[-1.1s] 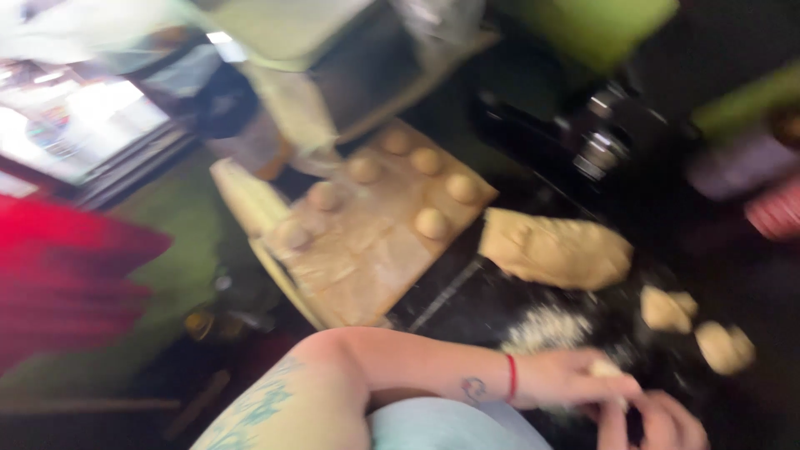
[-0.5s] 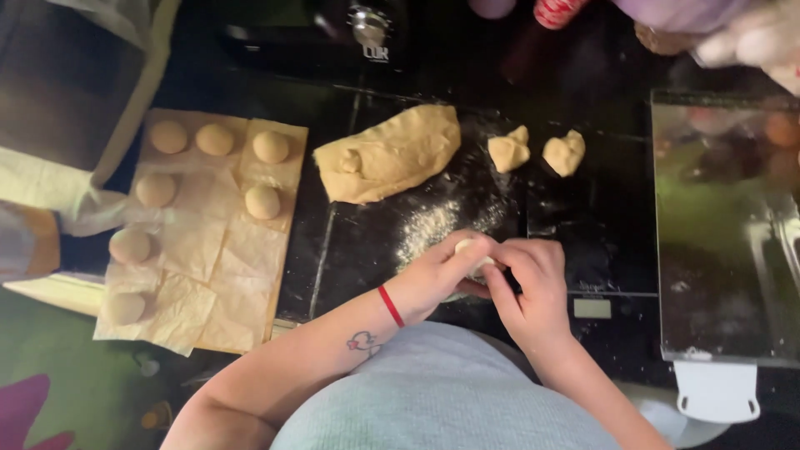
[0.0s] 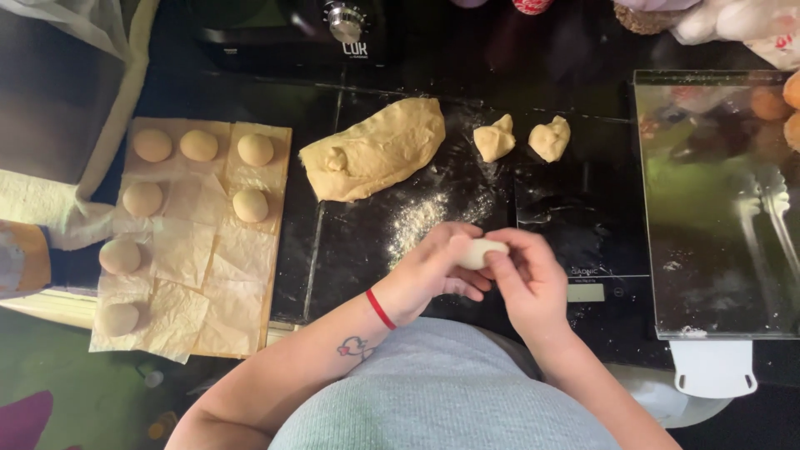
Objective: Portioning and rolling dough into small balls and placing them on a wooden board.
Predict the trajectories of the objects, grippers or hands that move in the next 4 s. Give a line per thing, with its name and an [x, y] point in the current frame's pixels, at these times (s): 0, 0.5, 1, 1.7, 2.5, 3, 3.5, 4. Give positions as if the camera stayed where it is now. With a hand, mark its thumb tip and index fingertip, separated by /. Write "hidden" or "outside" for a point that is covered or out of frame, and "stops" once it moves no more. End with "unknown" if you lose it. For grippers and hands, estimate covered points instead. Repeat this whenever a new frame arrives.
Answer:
small dough ball: [481, 252] [464, 245] [457, 249] [449, 274] [431, 292] [424, 305] hidden hidden
left hand: [471, 239]/[478, 234] [475, 248]/[480, 230] [468, 242]/[477, 240] [447, 240]/[471, 251] [414, 274]/[455, 248] [423, 283]/[459, 274] [378, 240]/[404, 243] [391, 261]/[378, 218]
right hand: [494, 252]/[495, 232] [472, 261]/[489, 236] [468, 268]/[477, 248] [455, 284]/[463, 260] [450, 291]/[439, 268] [451, 284]/[425, 287] [423, 303]/[424, 275] [403, 291]/[406, 259]

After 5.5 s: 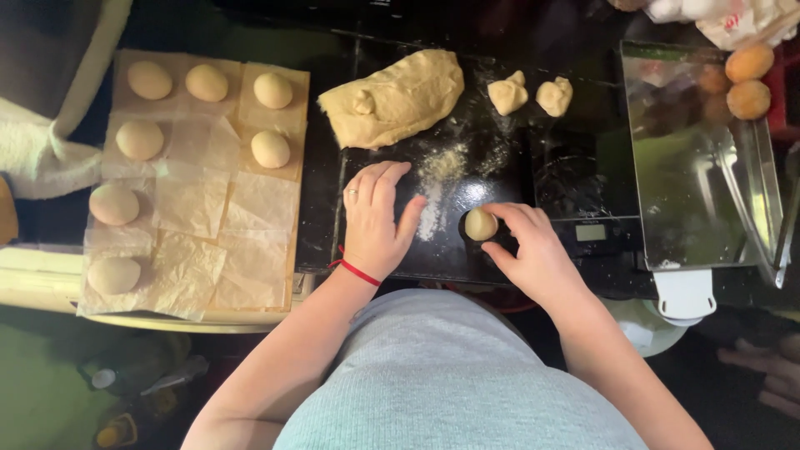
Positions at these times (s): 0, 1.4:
small dough ball: [481, 224] [183, 146]
left hand: [425, 198]/[409, 165] [431, 211]/[422, 205]
right hand: [485, 248]/[487, 207] [305, 110]/[279, 79]

